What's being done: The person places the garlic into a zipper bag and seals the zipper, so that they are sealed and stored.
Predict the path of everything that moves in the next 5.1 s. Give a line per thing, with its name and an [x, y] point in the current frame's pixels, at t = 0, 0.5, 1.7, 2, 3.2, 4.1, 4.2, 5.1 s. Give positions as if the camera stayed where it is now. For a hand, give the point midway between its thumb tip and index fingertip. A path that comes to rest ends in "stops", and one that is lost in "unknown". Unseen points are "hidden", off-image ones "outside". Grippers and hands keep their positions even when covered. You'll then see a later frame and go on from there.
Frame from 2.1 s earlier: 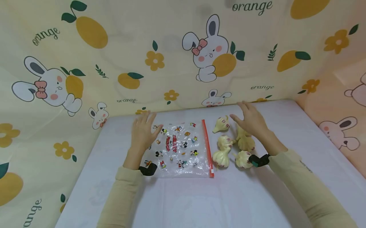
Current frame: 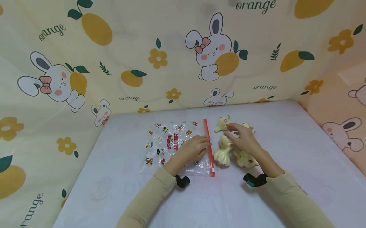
clear cartoon-print zipper bag with red seal: [178, 148] [179, 148] [178, 145] [177, 143] [176, 142] [177, 140] [178, 138] [183, 137]
left hand: [212, 146] [215, 149] [212, 143] [209, 138] [207, 131] [198, 123] [195, 121] [186, 119]
right hand: [229, 130] [228, 131] [222, 130] [219, 131] [210, 135] [212, 133] [213, 133] [218, 130]

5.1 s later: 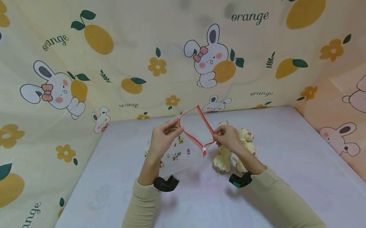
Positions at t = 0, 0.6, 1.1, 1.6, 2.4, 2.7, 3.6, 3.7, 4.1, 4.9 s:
right hand: [217, 135] [217, 136] [218, 135] [217, 134] [232, 139] [237, 146] [248, 157] [248, 159] [248, 162] [248, 163]

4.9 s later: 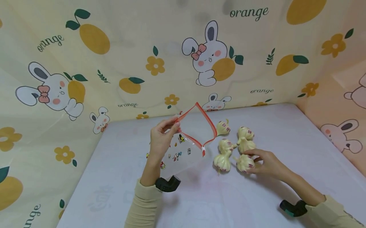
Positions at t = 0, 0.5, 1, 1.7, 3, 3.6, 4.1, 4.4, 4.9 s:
white garlic bulb: [245, 163] [244, 159] [244, 152] [241, 144] [234, 134] [229, 131] [226, 129] [220, 127] [211, 128]
right hand: [248, 163] [248, 159] [248, 152] [245, 144] [238, 134] [235, 130] [230, 128] [225, 126] [216, 127]

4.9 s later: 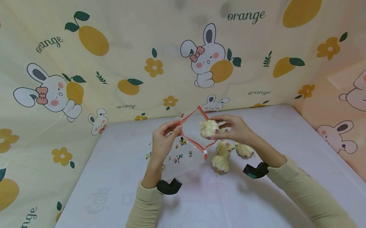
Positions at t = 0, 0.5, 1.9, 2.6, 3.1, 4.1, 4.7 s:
right hand: [214, 128] [210, 129] [224, 138] [235, 142] [241, 140] [250, 145] [249, 146]

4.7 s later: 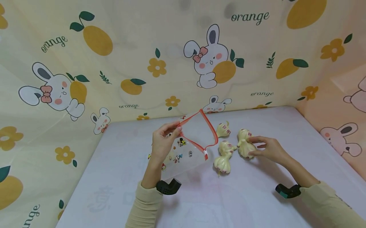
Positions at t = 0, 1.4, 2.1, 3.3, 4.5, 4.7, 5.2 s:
white garlic bulb: [247, 149] [247, 149] [248, 146] [242, 138] [234, 130] [231, 130] [225, 129]
right hand: [251, 147] [252, 150] [253, 148] [248, 140] [239, 133] [236, 132] [230, 131]

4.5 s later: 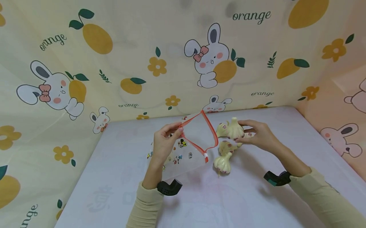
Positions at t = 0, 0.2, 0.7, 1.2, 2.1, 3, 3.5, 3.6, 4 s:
white garlic bulb: [235, 130] [232, 130] [226, 129] [220, 129] [207, 133] hidden hidden hidden hidden
right hand: [240, 133] [237, 132] [231, 131] [225, 131] [213, 135] [208, 137] [218, 141] [220, 143] [225, 148]

